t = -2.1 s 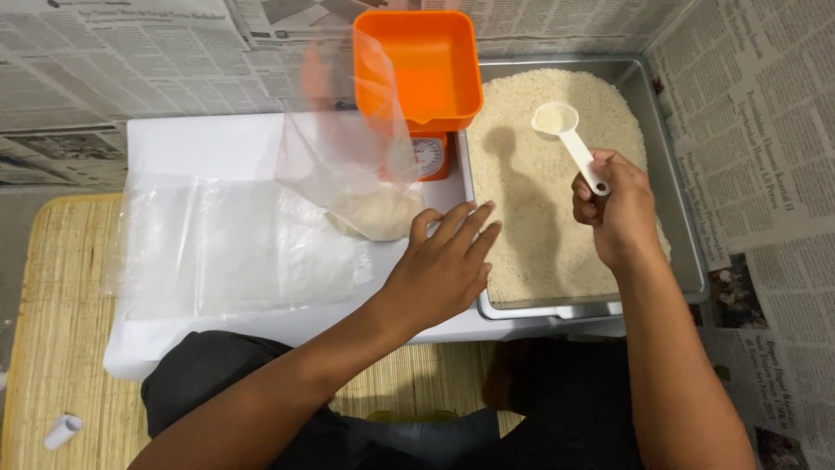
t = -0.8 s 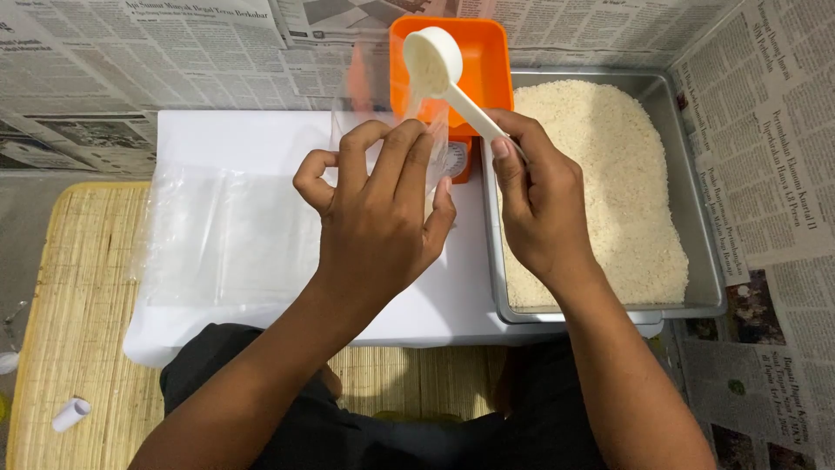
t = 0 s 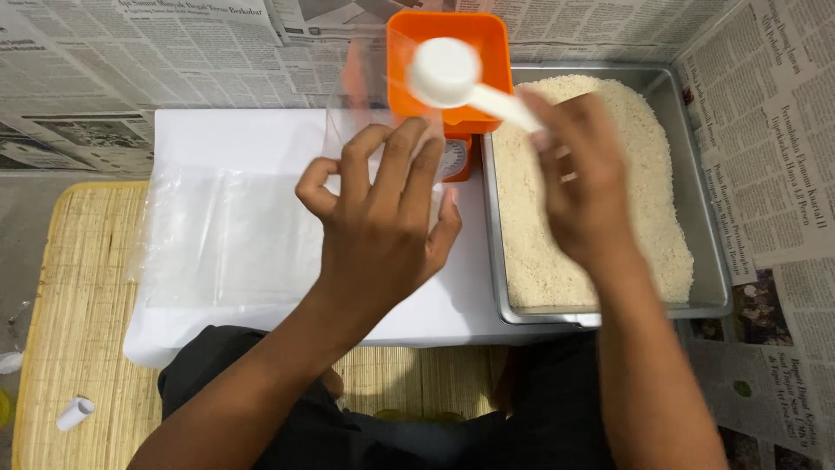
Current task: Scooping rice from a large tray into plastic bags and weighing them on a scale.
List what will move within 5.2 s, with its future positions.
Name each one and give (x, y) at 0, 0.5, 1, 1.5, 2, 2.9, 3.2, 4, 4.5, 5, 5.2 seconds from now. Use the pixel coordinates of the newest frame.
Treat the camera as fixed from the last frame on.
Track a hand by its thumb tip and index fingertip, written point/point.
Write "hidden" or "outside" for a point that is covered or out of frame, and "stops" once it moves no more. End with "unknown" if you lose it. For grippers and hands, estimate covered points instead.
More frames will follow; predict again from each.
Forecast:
white plastic measuring scoop: (472, 91) (583, 203) (580, 175) (590, 183) (585, 153) (445, 97) (462, 86) (528, 54) (616, 174) (594, 181) (614, 156)
clear plastic bag with rice: (378, 131) (388, 152) (388, 152) (388, 152) (388, 152) (398, 162) (401, 163) (403, 151) stops
left hand: (451, 183)/(437, 133) (502, 281)/(509, 244) (505, 274)/(518, 245) (509, 275)/(515, 243) (502, 253)/(510, 220) (373, 161)/(351, 98) (371, 159)/(347, 95) (377, 157)/(358, 88) (510, 271)/(513, 220) (506, 257)/(496, 205) (505, 259)/(509, 207)
right hand: (541, 128)/(527, 91) (623, 203)/(609, 193) (633, 178)/(617, 169) (618, 195)/(614, 179) (629, 172)/(615, 148) (497, 145)/(474, 113) (518, 135)/(491, 107) (564, 126)/(566, 114) (644, 206)/(642, 189) (627, 209)/(608, 209) (644, 193)/(629, 190)

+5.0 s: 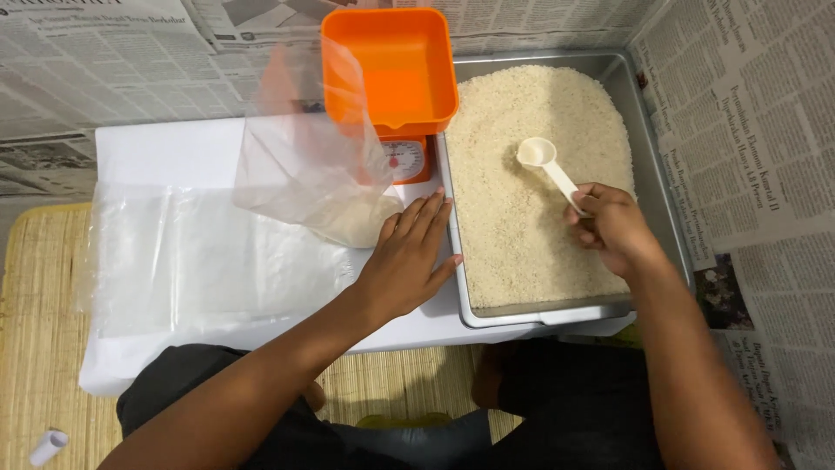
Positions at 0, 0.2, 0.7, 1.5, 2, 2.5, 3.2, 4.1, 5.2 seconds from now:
white plastic measuring scoop: (549, 168) (564, 143) (471, 70) (367, 91) (357, 95) (513, 63) (534, 165) (507, 55) (367, 100)
clear plastic bag with rice: (320, 159) (320, 159) (320, 159) (325, 139) (332, 136) (321, 158) (321, 158) (321, 158) (341, 170)
left hand: (460, 254)/(448, 201) (457, 256)/(458, 203) (355, 185)/(336, 130) (337, 154)/(331, 141) (333, 154)/(326, 154) (430, 245)/(438, 221) (474, 247)/(454, 189) (464, 260)/(472, 213) (288, 157)/(244, 100)
right hand: (583, 195)/(565, 195) (596, 178)/(581, 176) (521, 133)/(500, 128) (433, 147)/(421, 124) (435, 153)/(416, 130) (551, 119)/(546, 100) (546, 208)/(552, 187) (540, 125)/(525, 102) (434, 160)/(423, 131)

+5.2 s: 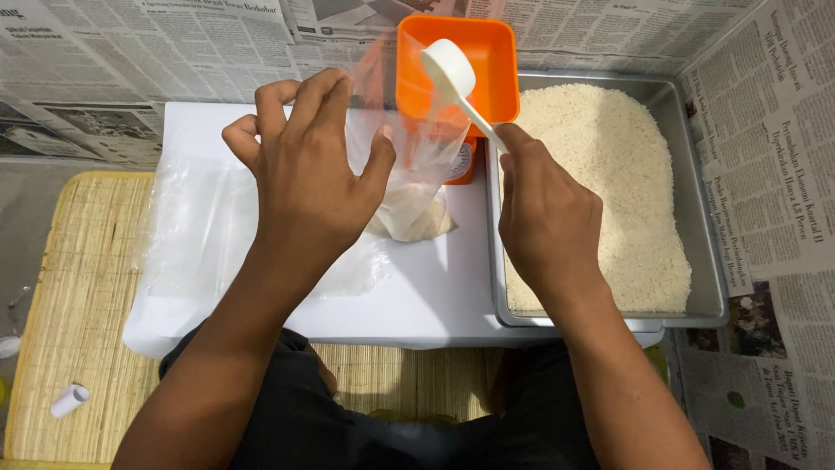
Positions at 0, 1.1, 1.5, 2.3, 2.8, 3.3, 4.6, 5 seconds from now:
white plastic measuring scoop: (461, 94) (586, 178) stops
clear plastic bag with rice: (411, 159) (415, 154) (410, 160) (479, 224) (464, 248) (437, 268) (453, 248) (460, 250)
left hand: (384, 138)/(353, 82) (364, 196)/(374, 194) (337, 151)/(347, 164) (369, 171)/(351, 174) (360, 175)/(358, 164) (336, 144)/(356, 161) (419, 232)/(428, 203) (424, 209)/(437, 197)
right hand: (512, 157)/(510, 128) (433, 229)/(448, 180) (474, 192)/(474, 176) (434, 231)/(427, 223) (411, 212)/(393, 183) (502, 206)/(497, 202) (532, 179)/(528, 187) (545, 176)/(540, 187)

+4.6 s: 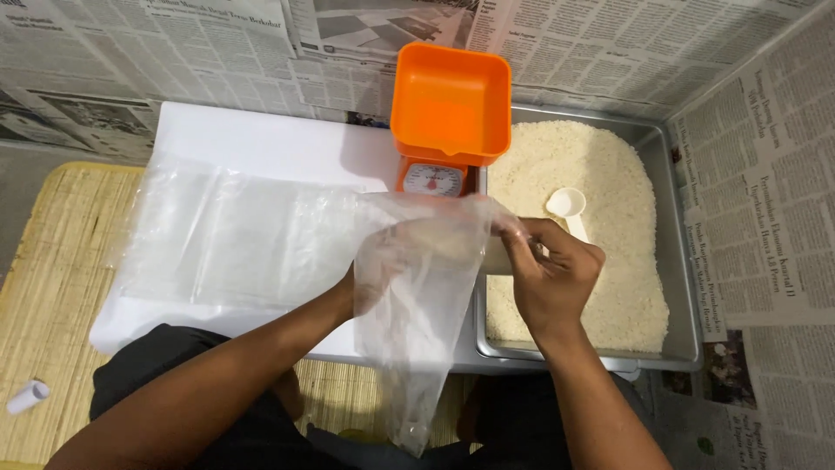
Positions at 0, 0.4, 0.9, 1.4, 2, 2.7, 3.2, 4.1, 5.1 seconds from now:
clear plastic bag with rice: (431, 274) (438, 277) (415, 273) (418, 261) (390, 259) (387, 234) (388, 228) (403, 218) (430, 237)
left hand: (398, 257)/(409, 228) (403, 235)/(417, 223) (361, 211)/(387, 203) (410, 245)/(418, 241) (398, 245)/(412, 244) (380, 230)/(398, 225) (396, 232)/(408, 231) (384, 223)/(406, 225) (332, 172)/(349, 191)
right hand: (505, 216)/(501, 224) (518, 214)/(512, 225) (498, 226)/(504, 241) (488, 228)/(502, 246) (454, 251)/(468, 258) (483, 248)/(484, 237) (483, 227)/(485, 230) (491, 224)/(498, 219) (492, 222)/(493, 213)

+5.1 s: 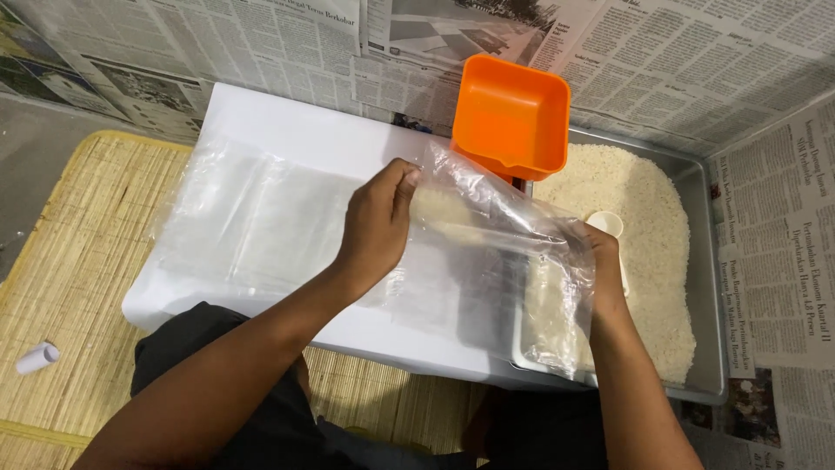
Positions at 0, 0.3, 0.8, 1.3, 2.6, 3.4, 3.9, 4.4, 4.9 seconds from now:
clear plastic bag with rice: (489, 248) (496, 250) (490, 251) (487, 239) (471, 224) (485, 219) (490, 208) (497, 209) (487, 209)
left hand: (410, 173)/(420, 194) (420, 166)/(431, 175) (426, 177)/(438, 171) (404, 189)/(416, 182) (401, 167)/(425, 165) (454, 173)/(462, 166) (456, 175)/(456, 172) (448, 170)/(454, 166) (443, 172)/(447, 163)
right hand: (547, 241)/(548, 232) (561, 223)/(537, 236) (543, 242)/(542, 245) (545, 238)/(542, 247) (540, 226)/(531, 229) (564, 205)/(561, 204) (572, 206)/(570, 204) (574, 202)/(572, 200) (558, 214)/(563, 202)

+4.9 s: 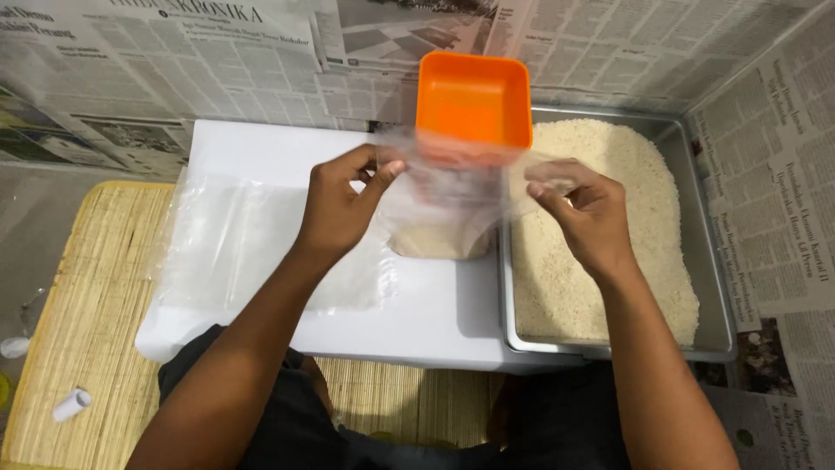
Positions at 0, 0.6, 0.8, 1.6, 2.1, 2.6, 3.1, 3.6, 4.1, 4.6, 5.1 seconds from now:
clear plastic bag with rice: (453, 196) (449, 191) (445, 195) (448, 196) (448, 188) (448, 179) (443, 185) (447, 187) stops
left hand: (401, 166)/(406, 157) (390, 188)/(396, 180) (393, 214)/(394, 199) (389, 173)/(395, 170) (389, 161)/(390, 156) (396, 151)/(388, 103) (396, 124)/(405, 102) (403, 132)/(401, 120) (400, 144)/(402, 135) (393, 145)/(408, 137) (423, 149)/(426, 136)
right hand: (525, 191)/(528, 178) (524, 199)/(514, 194) (515, 227)/(515, 214) (519, 202)/(519, 191) (532, 181)/(533, 174) (549, 157)/(582, 113) (562, 153)/(568, 140) (565, 137)/(570, 137) (562, 128)/(574, 135) (552, 137)/(576, 141) (542, 173)/(542, 119)

